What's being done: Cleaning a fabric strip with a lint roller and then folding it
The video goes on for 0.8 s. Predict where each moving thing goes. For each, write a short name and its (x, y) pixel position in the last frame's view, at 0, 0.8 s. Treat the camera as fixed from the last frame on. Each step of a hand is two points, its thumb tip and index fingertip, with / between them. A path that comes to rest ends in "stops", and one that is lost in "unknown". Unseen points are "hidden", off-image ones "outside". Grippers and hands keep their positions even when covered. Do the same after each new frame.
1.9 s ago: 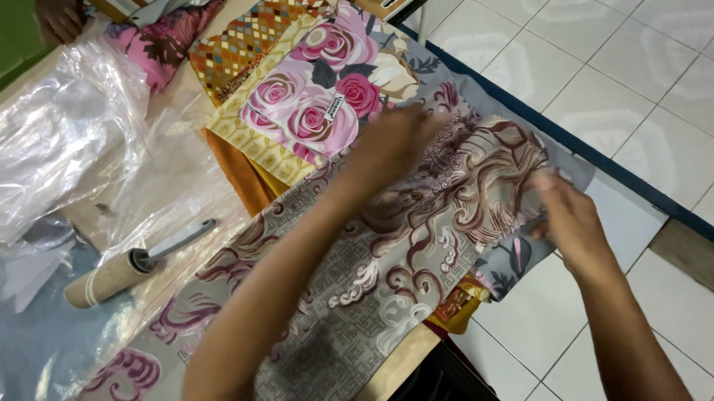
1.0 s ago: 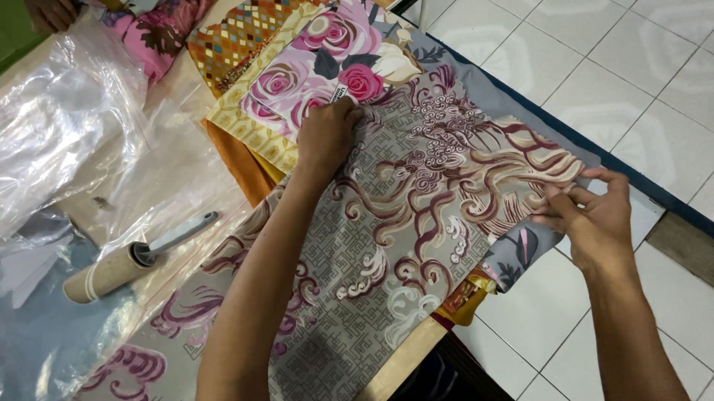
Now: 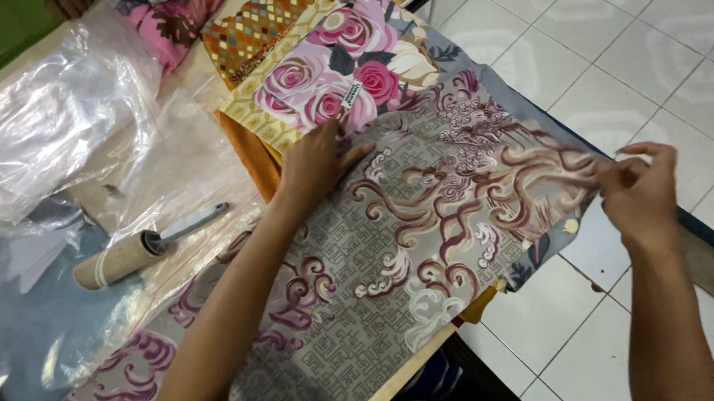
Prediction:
grey fabric strip with purple and maroon swirls: (363, 273) (316, 313)
left hand: (371, 148)/(339, 135) (243, 301)/(225, 290)
right hand: (603, 166)/(629, 154) (489, 146)/(524, 118)

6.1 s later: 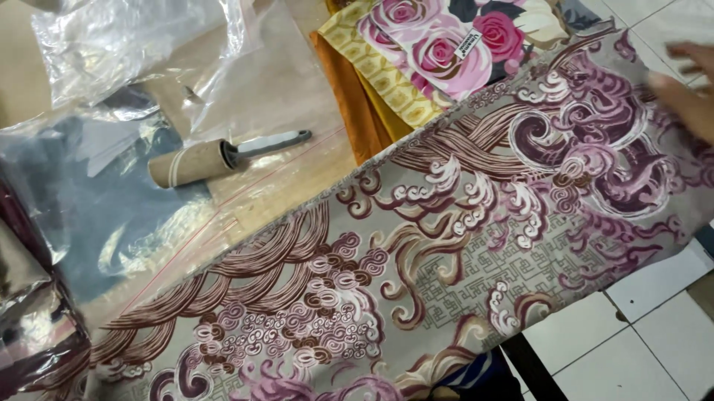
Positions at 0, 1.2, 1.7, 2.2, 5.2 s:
grey fabric strip with purple and maroon swirls: hidden (432, 239) (424, 243) (418, 247) (415, 264)
right hand: (657, 84)/(671, 45) (669, 6)/(669, 6) unknown

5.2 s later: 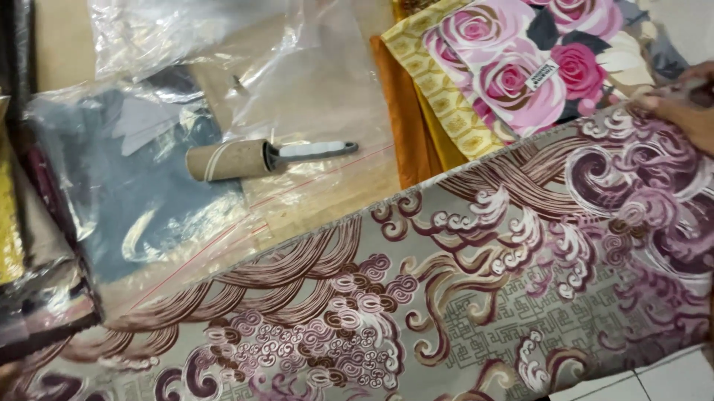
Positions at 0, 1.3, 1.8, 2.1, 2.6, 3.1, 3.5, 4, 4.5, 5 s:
grey fabric strip with purple and maroon swirls: (430, 281) (444, 273) (442, 275) (444, 278) (487, 280) (504, 274) (499, 272) (505, 274) (511, 270) (519, 274)
right hand: (646, 99)/(670, 84) outside (685, 75)/(692, 83) (700, 84)/(691, 70) (570, 154)/(569, 136) (573, 144)/(585, 126) (670, 123)/(678, 81) (661, 121)/(675, 88) outside outside

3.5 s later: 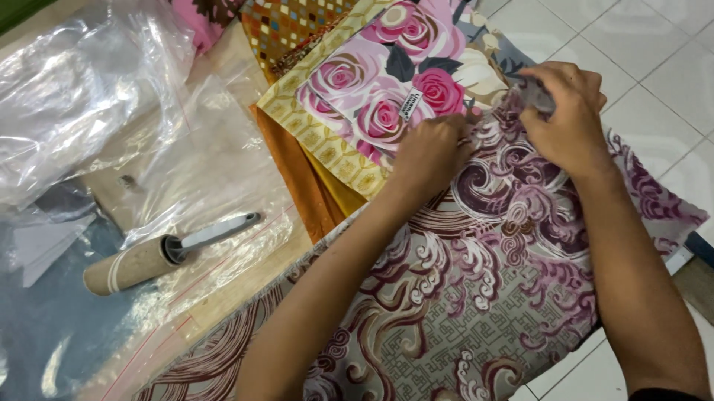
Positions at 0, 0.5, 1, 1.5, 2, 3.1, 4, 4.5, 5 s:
grey fabric strip with purple and maroon swirls: (430, 284) (437, 283) (441, 279) (445, 282) stops
left hand: (468, 140)/(465, 136) (486, 125)/(484, 112) (515, 114)/(519, 104) (552, 83)/(551, 63) (570, 74)/(573, 56) (534, 92)/(538, 87) (533, 76)/(542, 60) (541, 63)/(552, 50) (558, 49)/(554, 40)
right hand: (526, 114)/(519, 78) (519, 114)/(519, 84) (572, 104)/(591, 58) (576, 79)/(573, 64) (591, 61)/(601, 49) (569, 77)/(580, 67) (573, 98)/(584, 68) (565, 69)/(566, 60) (558, 61)/(570, 50)

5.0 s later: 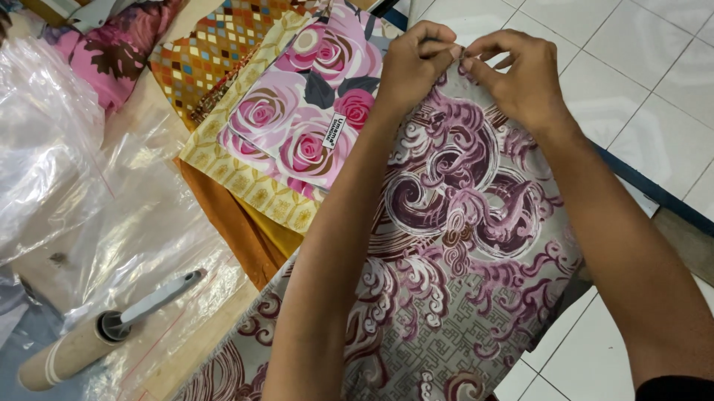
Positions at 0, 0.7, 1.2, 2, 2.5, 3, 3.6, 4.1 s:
grey fabric strip with purple and maroon swirls: (402, 295) (400, 294) (406, 287) (411, 287) (407, 289) (402, 286) (397, 298) (381, 304)
left hand: (460, 50)/(455, 42) (459, 73)/(453, 67) (453, 78)/(447, 67) (451, 80)/(446, 69) (450, 84)/(445, 72) (449, 85)/(440, 68) (487, 188)/(480, 127) (465, 189)/(431, 127)
right hand: (462, 62)/(469, 51) (480, 71)/(492, 49) (606, 182)/(604, 184) (607, 199)/(612, 190) (598, 204)/(623, 213) (604, 202)/(624, 199) (552, 210)/(564, 159) (516, 190)/(542, 151)

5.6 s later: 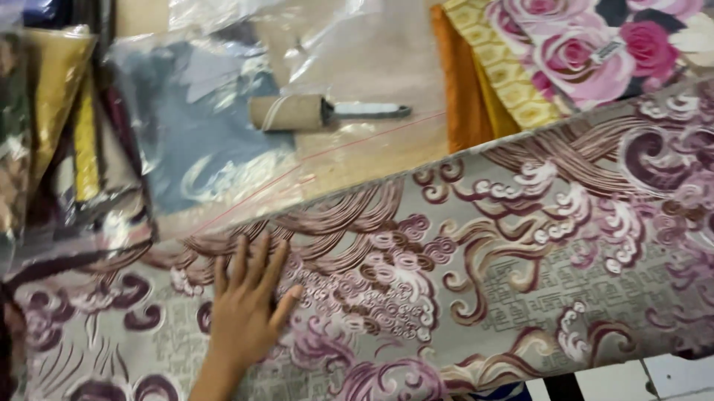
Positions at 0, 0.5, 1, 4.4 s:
grey fabric strip with purple and maroon swirls: (390, 278) (384, 287) (371, 289) (347, 305)
left hand: (299, 289)/(281, 239) (143, 324)/(108, 297) (83, 319)/(40, 305) (194, 340)/(135, 308)

